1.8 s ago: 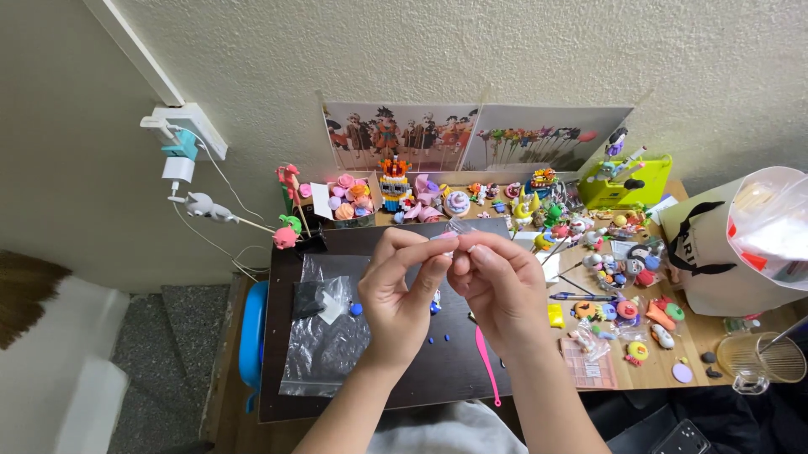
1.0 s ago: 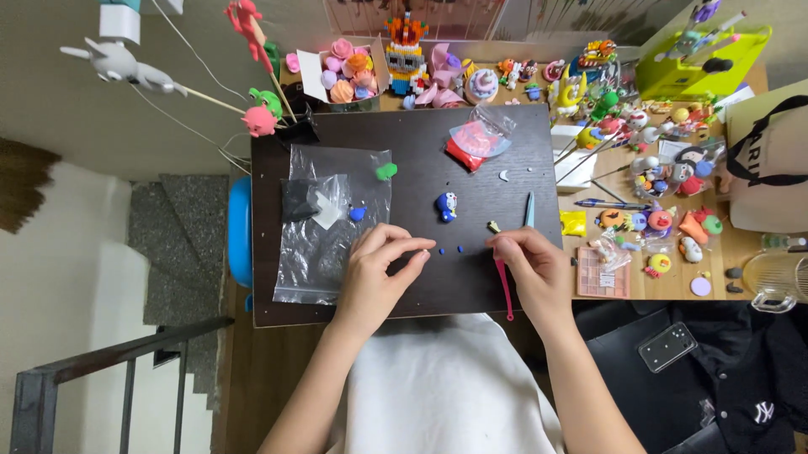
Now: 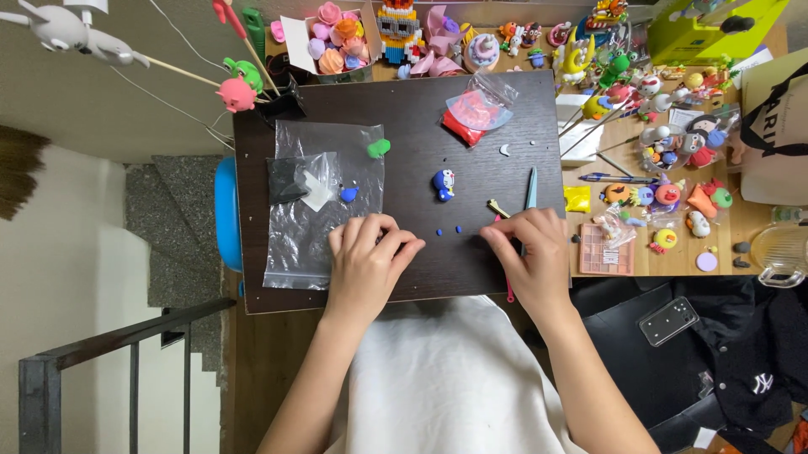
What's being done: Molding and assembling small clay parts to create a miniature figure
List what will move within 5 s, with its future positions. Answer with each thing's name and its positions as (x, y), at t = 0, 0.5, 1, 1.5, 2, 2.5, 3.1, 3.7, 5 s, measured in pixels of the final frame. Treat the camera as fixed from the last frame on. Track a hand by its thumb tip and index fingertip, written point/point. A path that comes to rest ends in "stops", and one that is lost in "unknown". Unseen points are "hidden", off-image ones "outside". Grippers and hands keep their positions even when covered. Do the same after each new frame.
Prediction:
small blue clay leg piece: (458, 230) (458, 230) (458, 230) (458, 230) (455, 229) (451, 219) (461, 230) (476, 248) (485, 255)
left hand: (418, 241)/(408, 244) (416, 240)/(412, 238) (426, 246)/(422, 226) (455, 229)/(451, 227) (454, 231)/(448, 224) (449, 231)/(446, 216) (448, 224)/(445, 221) (472, 246)/(468, 240) (473, 254)/(478, 250)
right hand: (485, 228)/(489, 230) (477, 230)/(482, 225) (482, 233)/(485, 228) (480, 237)/(484, 231) (481, 236)/(483, 230) (480, 234)/(480, 226) (473, 229)/(473, 222) (482, 254)/(488, 235) (484, 260)/(492, 243)

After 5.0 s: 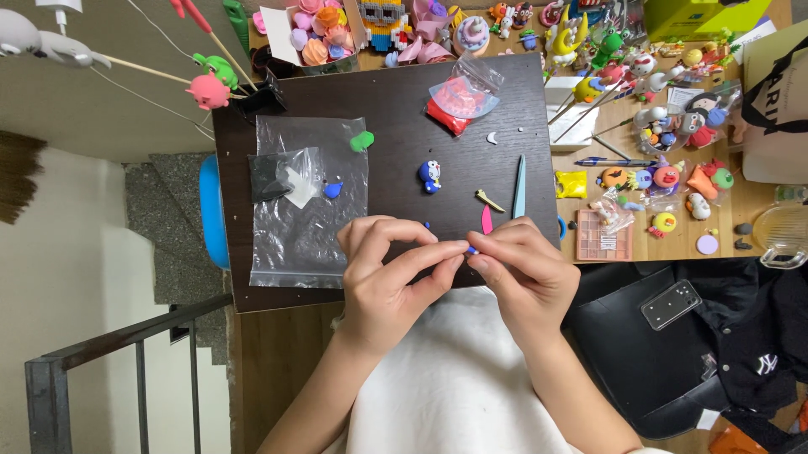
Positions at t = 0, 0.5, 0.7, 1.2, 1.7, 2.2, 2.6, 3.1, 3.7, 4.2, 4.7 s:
small blue clay leg piece: (472, 250) (470, 247) (468, 249) (457, 237) (448, 227) stops
small blue clay leg piece: (427, 224) (427, 224) (427, 224) (427, 224) (427, 224) (427, 224) (427, 224) (427, 224) (436, 237) (438, 251) (441, 270)
tiny white clay ball: (402, 233) (402, 233) (402, 233) (402, 233) (402, 233) hidden hidden hidden hidden hidden (455, 264)
left hand: (457, 250)/(461, 246) (449, 252)/(457, 240) (453, 258)/(458, 245) (397, 238)/(391, 211) (396, 235)/(405, 218) (402, 236)/(410, 215) (433, 260)/(428, 237) (426, 230)/(416, 229) (434, 240)/(434, 237) (408, 244)/(415, 250) (441, 270)/(437, 263)
right hand: (470, 255)/(477, 237) (467, 251)/(473, 235) (464, 251)/(470, 238) (457, 225)/(452, 219) (470, 234)/(466, 216) (447, 250)/(440, 239) (439, 263)/(437, 249) (498, 240)/(490, 244) (479, 249)/(480, 240) (482, 247)/(478, 240) (456, 269)/(447, 256)

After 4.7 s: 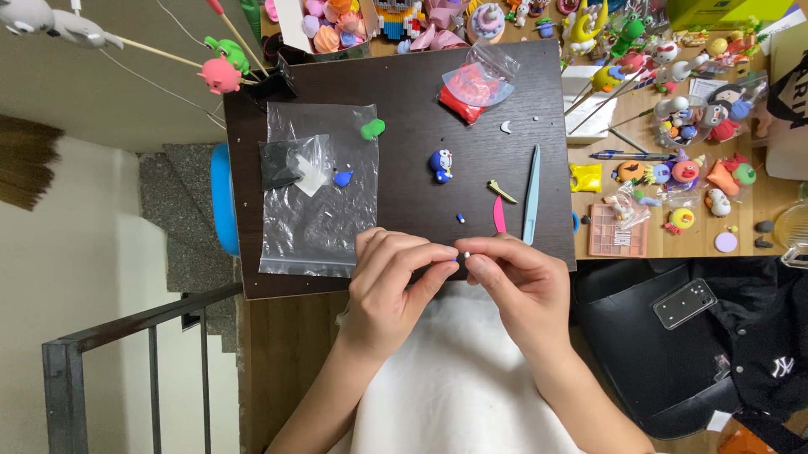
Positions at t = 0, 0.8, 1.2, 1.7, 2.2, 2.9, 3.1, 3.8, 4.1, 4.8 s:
blue and white clay cat figure: (441, 165) (441, 165) (441, 165) (441, 165) (441, 165) (441, 165) (441, 165) (441, 165) (447, 176) (450, 198)
small blue clay leg piece: (460, 217) (460, 217) (460, 217) (460, 217) (460, 217) (460, 217) (460, 217) (462, 216) (468, 206) (476, 211)
small blue clay leg piece: (453, 260) (460, 260) (458, 261) (455, 261) (463, 269) (440, 234) (443, 227) hidden hidden hidden
tiny white clay ball: (467, 255) (467, 258) hidden hidden hidden (445, 234) (447, 227) hidden hidden hidden
left hand: (453, 260)/(450, 253) (460, 261)/(459, 252) (453, 257)/(456, 257) (451, 254)/(451, 254) (458, 254)/(463, 260) (440, 236)/(440, 233) (443, 226)/(442, 223) (447, 194)/(435, 141) (437, 204)/(448, 163) (443, 212)/(432, 184)
right hand: (468, 260)/(459, 247) (472, 258)/(458, 251) (471, 258)/(457, 257) (464, 261)/(449, 255) (466, 271)/(456, 263) (494, 249)/(492, 234) (474, 243)/(480, 228) (469, 219)/(474, 217) (476, 210)/(479, 207) (483, 214)/(483, 210)

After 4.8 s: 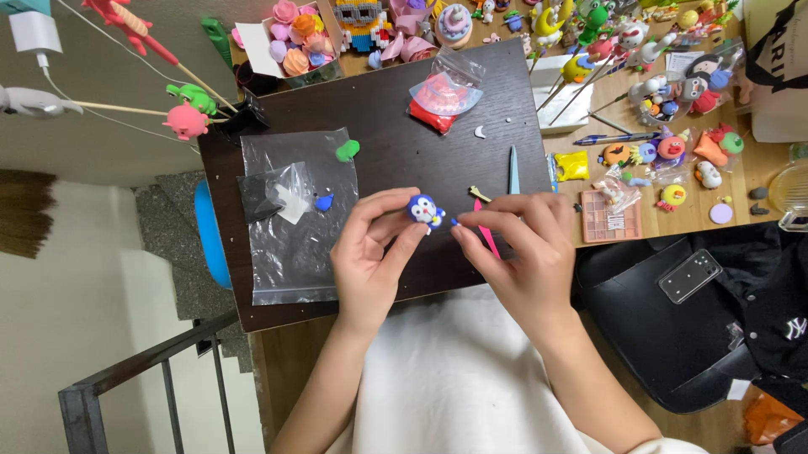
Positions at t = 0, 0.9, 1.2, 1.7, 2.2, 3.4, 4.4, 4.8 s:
blue and white clay cat figure: (425, 212) (428, 231) (428, 233) (430, 236) (426, 238) (429, 247) (372, 243) (377, 247)
small blue clay leg piece: (453, 222) (445, 237) (445, 240) (447, 243) (446, 244) (450, 240) (389, 235) (392, 240)
small blue clay leg piece: hidden hidden hidden hidden hidden hidden (423, 230) (419, 252)
tiny white clay ball: hidden hidden hidden hidden (456, 239) (460, 235) (405, 227) (411, 230)
left hand: (422, 225)/(408, 199) (428, 244)/(409, 215) (429, 245)/(408, 216) (429, 246)/(411, 217) (427, 251)/(405, 227) (437, 253)/(410, 242) (387, 253)/(358, 219) (395, 258)/(366, 223)
right hand: (462, 222)/(461, 219) (464, 231)/(458, 232) (460, 234)/(456, 232) (463, 235)/(457, 234) (480, 240)/(467, 219) (468, 239)/(450, 238) (434, 232)/(434, 230) (422, 255)/(426, 246)

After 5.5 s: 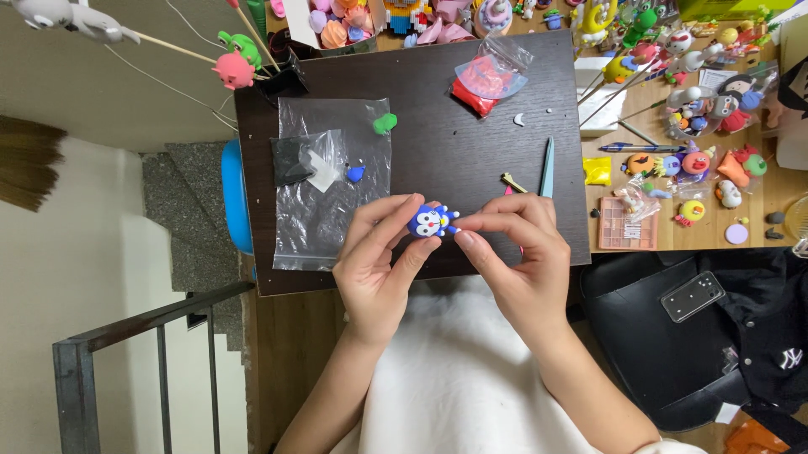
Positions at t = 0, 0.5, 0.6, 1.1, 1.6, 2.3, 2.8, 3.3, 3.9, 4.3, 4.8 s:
blue and white clay cat figure: (431, 222) (433, 222) (434, 222) (434, 219) (436, 222) (436, 224) (432, 222) (449, 227) (446, 223) (451, 226) (453, 227)
left hand: (436, 237)/(415, 198) (438, 236)/(417, 198) (439, 236)/(419, 197) (437, 236)/(416, 196) (439, 236)/(418, 201) (442, 239)/(421, 204) (442, 237)/(419, 201) (445, 244)/(439, 199) (443, 240)/(441, 197) stops
right hand: (458, 229)/(458, 220) (458, 228)/(461, 218) (460, 227)/(460, 218) (460, 233)/(453, 221) (462, 232)/(455, 221) (472, 229)/(462, 199) (467, 239)/(465, 201) (460, 256)/(449, 234) (469, 246)/(447, 236) (472, 243)/(444, 238) (461, 252)/(445, 245)

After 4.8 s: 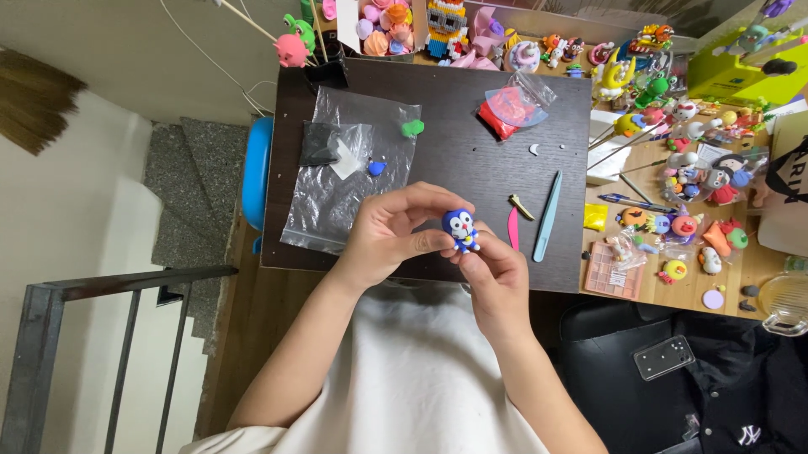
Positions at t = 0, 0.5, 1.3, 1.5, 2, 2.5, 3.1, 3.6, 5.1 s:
blue and white clay cat figure: (461, 231) (457, 229) (471, 173) (482, 161) (467, 155) (456, 97) (449, 121) stops
left hand: (456, 243)/(461, 202) (457, 247)/(458, 205) (459, 182)/(484, 154) (475, 167)/(503, 125) (456, 157)/(480, 92) (369, 189)/(378, 150) (365, 177)/(371, 146) (481, 168)/(484, 147) (686, 324)/(711, 371)
right hand: (464, 256)/(449, 249) (485, 246)/(449, 250) (510, 238)/(508, 217) (530, 167)/(518, 152) (467, 160)/(466, 132) (458, 98)/(462, 77) (528, 58)/(519, 38) unknown

